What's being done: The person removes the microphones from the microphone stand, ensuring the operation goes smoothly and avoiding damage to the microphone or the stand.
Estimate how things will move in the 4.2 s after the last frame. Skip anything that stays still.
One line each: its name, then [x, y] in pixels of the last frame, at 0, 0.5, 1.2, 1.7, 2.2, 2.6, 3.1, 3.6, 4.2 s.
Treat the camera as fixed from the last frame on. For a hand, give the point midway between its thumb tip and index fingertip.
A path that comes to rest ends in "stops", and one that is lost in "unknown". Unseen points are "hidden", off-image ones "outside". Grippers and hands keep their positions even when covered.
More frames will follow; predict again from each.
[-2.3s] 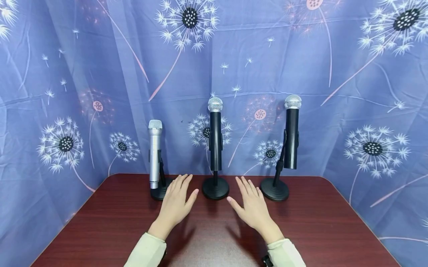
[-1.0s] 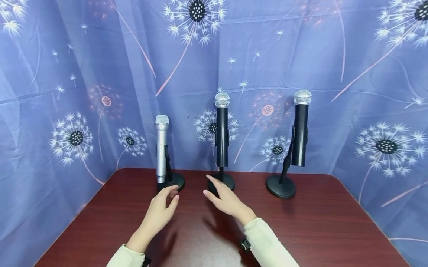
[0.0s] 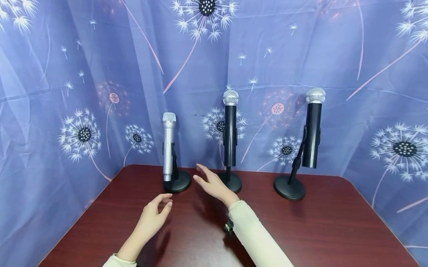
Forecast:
silver microphone: [168, 147] [168, 147] [168, 147] [169, 147] [169, 150] [170, 151] [172, 151] [176, 153] [180, 159]
black round-base microphone stand: [176, 174] [176, 174] [175, 178] [175, 178] [177, 180] [178, 182] [180, 183] [183, 186] [189, 194]
right hand: [197, 171] [187, 168] [176, 165] [177, 167] [179, 168] [179, 170] [180, 170] [183, 173] [188, 178]

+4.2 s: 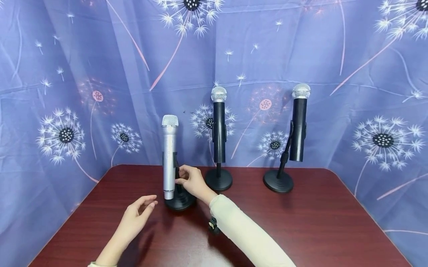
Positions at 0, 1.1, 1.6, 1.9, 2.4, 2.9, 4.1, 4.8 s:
silver microphone: [169, 157] [187, 169] [190, 172] [190, 176] [191, 177] [192, 176] [191, 171] [193, 176]
black round-base microphone stand: [179, 192] [197, 206] [199, 210] [201, 211] [203, 213] [203, 211] [202, 214] [203, 216]
left hand: [158, 200] [178, 164] [188, 155] [191, 158] [194, 159] [194, 157] [193, 152] [195, 158]
right hand: [177, 176] [194, 190] [196, 193] [196, 194] [198, 196] [199, 196] [199, 197] [200, 201]

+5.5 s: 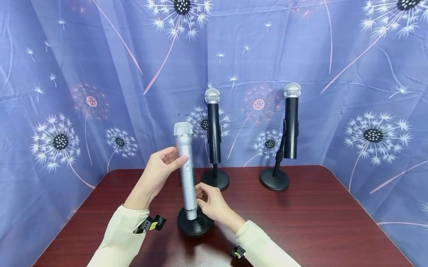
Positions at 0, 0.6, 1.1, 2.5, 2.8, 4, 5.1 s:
silver microphone: [187, 171] [186, 170] [185, 165] [180, 164] [181, 165] [170, 186] [167, 213]
black round-base microphone stand: [200, 216] [198, 217] [196, 216] [198, 212] [198, 213] [197, 199] [191, 190]
left hand: [189, 154] [187, 154] [187, 152] [179, 154] [180, 154] [170, 167] [170, 193]
right hand: [196, 198] [195, 200] [195, 200] [196, 195] [196, 196] [196, 186] [190, 179]

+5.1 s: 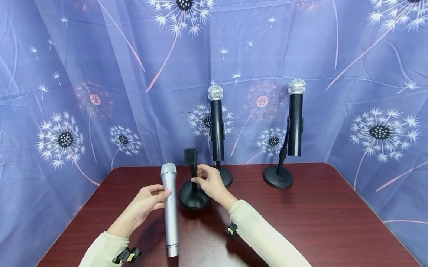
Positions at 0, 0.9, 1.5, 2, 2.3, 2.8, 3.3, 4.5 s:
silver microphone: [171, 210] [174, 222] [176, 230] [176, 234] stops
black round-base microphone stand: [195, 188] [189, 182] [188, 180] [187, 181] stops
left hand: [173, 190] [178, 206] [179, 215] [180, 221] [181, 223] stops
right hand: [194, 177] [189, 170] [187, 169] [187, 170] stops

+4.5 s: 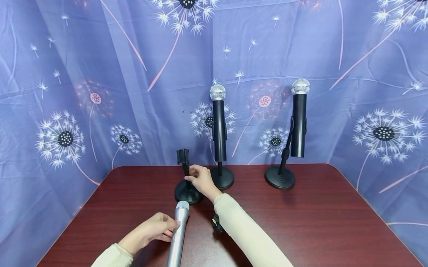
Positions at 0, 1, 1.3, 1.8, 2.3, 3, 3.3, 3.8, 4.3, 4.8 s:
left hand: [180, 226] [174, 187] [173, 162] [183, 150] [185, 149] [185, 150] [185, 151] [186, 154] stops

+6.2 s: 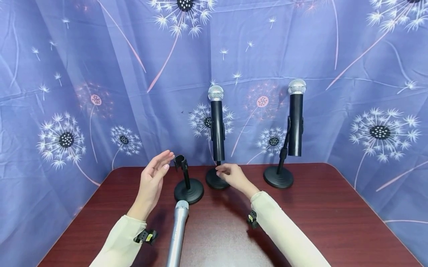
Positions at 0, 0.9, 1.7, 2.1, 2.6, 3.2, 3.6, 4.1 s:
black microphone with silver mesh head: [217, 123] [217, 123] [217, 124] [217, 126] [217, 126] [220, 131] [222, 133] [223, 137]
black round-base microphone stand: [218, 168] [218, 168] [218, 173] [218, 174] [219, 176] [220, 181] [222, 185] [221, 189]
left hand: [171, 159] [195, 184] [199, 187] [198, 187] [198, 187] [199, 186] [199, 180] [201, 154]
right hand: [218, 172] [221, 163] [218, 164] [218, 166] [218, 167] [220, 173] [222, 177] [222, 181]

